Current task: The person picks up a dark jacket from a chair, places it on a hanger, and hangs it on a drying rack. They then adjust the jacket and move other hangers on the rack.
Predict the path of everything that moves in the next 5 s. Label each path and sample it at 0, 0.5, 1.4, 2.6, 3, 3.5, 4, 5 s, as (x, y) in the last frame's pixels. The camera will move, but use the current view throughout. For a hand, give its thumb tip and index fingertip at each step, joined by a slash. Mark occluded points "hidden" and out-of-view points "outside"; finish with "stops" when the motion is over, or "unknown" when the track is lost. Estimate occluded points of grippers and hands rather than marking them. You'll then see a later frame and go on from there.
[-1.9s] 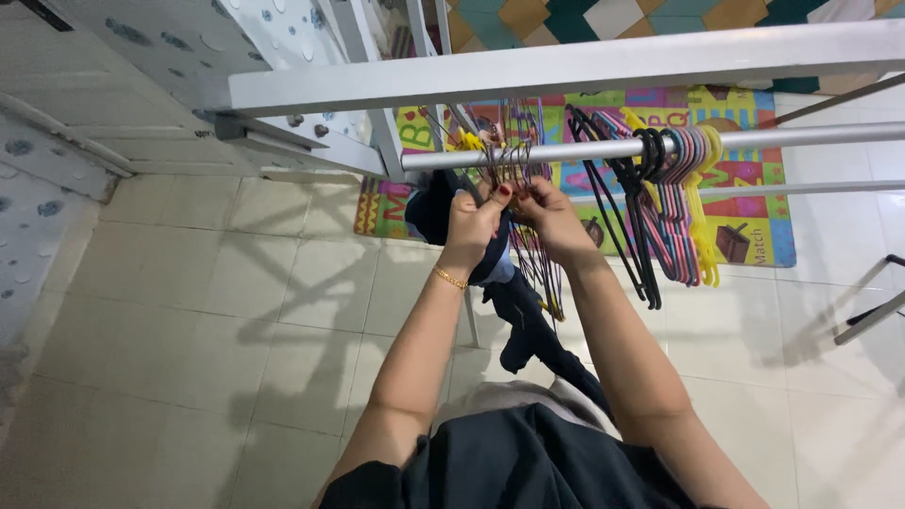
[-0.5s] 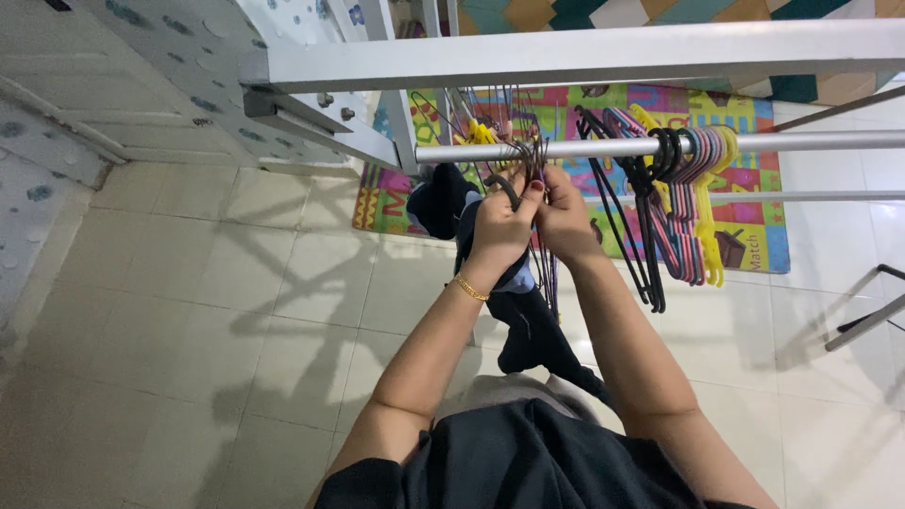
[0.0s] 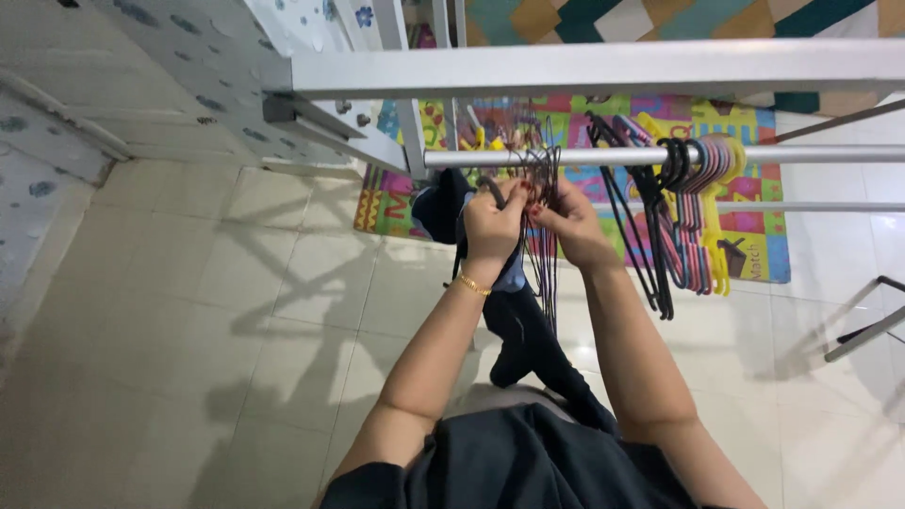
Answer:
dark navy jacket with light blue trim on a hanger: (502, 294) (504, 296) (497, 286) (536, 332) (545, 266) (556, 261) (538, 287) (557, 307)
bunch of thin wire hangers with clothespins: (534, 215) (533, 215) (540, 243) hidden (597, 411) (598, 417) (596, 424) (727, 429)
left hand: (524, 181)/(527, 174) (529, 197)/(518, 172) (502, 172)/(501, 194) (482, 276)/(426, 237) (553, 232)/(460, 169) (546, 189)/(461, 117) (580, 288)/(464, 159) outside
right hand: (524, 203)/(529, 191) (527, 198)/(532, 200) (537, 245)/(542, 244) (593, 329)/(600, 331) (607, 317)/(614, 318) (636, 335)/(641, 335) (628, 339)/(632, 339) (741, 424)/(745, 426)

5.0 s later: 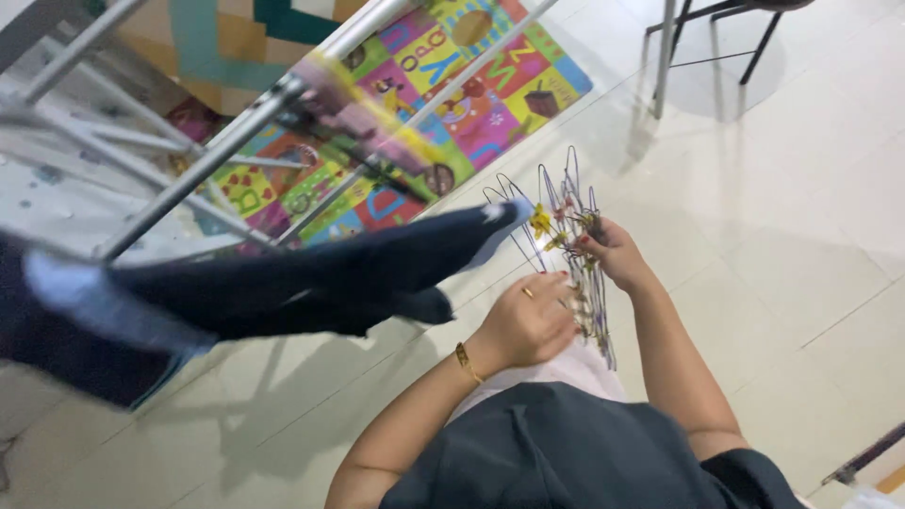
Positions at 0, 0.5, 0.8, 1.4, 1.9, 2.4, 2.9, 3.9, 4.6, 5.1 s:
bunch of thin wire hangers with clothespins: (568, 247) (645, 164) (648, 143) outside outside outside outside outside outside outside
left hand: (579, 322)/(570, 314) (658, 184)/(648, 158) (655, 147)/(646, 118) outside outside outside outside outside outside outside
right hand: (572, 236)/(577, 235) (644, 164)/(642, 163) (650, 126)/(646, 130) outside outside outside outside outside outside outside

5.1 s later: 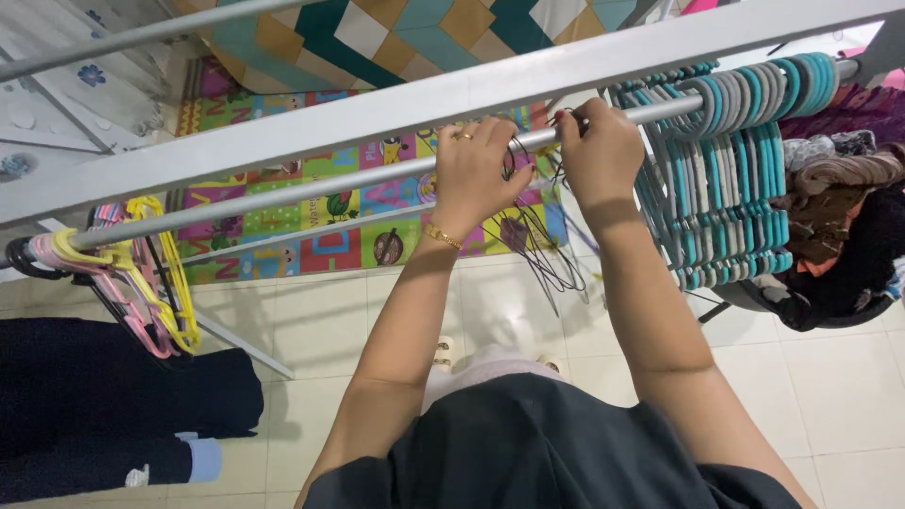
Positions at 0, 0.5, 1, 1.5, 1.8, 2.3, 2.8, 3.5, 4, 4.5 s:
left hand: (526, 169)/(514, 135) (530, 163)/(524, 126) (564, 136)/(566, 130) (572, 149)/(580, 110) (579, 148)/(587, 116) (573, 149)/(576, 125) (575, 146)/(572, 113) (575, 150)/(574, 125) (573, 148)/(575, 121) (567, 151)/(585, 93)
right hand: (564, 118)/(579, 118) (582, 128)/(587, 117) (595, 135)/(596, 121) (620, 128)/(612, 117) (641, 121)/(634, 110) (638, 127)/(629, 120) (588, 142)/(586, 139) (619, 119)/(617, 113) (590, 133)/(591, 118) (592, 144)/(577, 115)

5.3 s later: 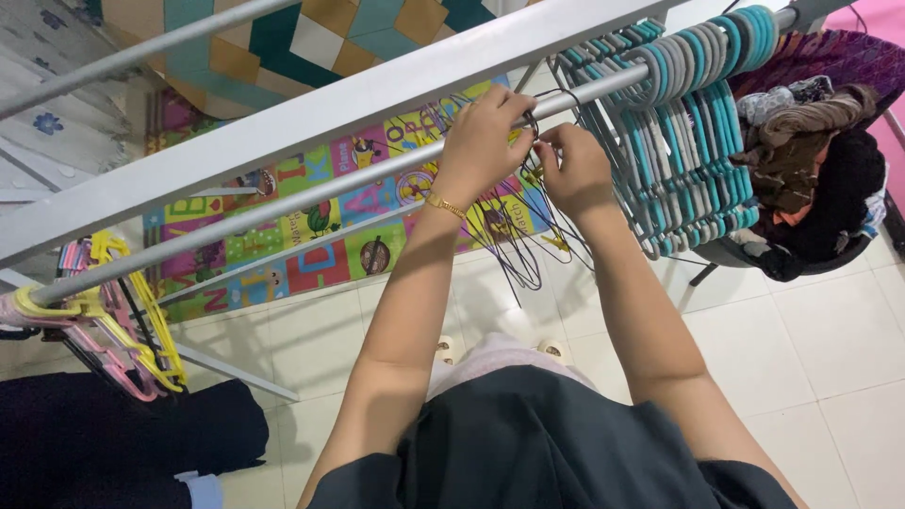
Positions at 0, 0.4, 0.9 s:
bunch of thin wire hangers with clothespins: (506, 198) (505, 201) (508, 163)
left hand: (528, 130)/(534, 107) (542, 127)/(536, 92) (617, 261)/(622, 249)
right hand: (544, 145)/(545, 142) (547, 161)/(553, 163) (617, 218)/(612, 218)

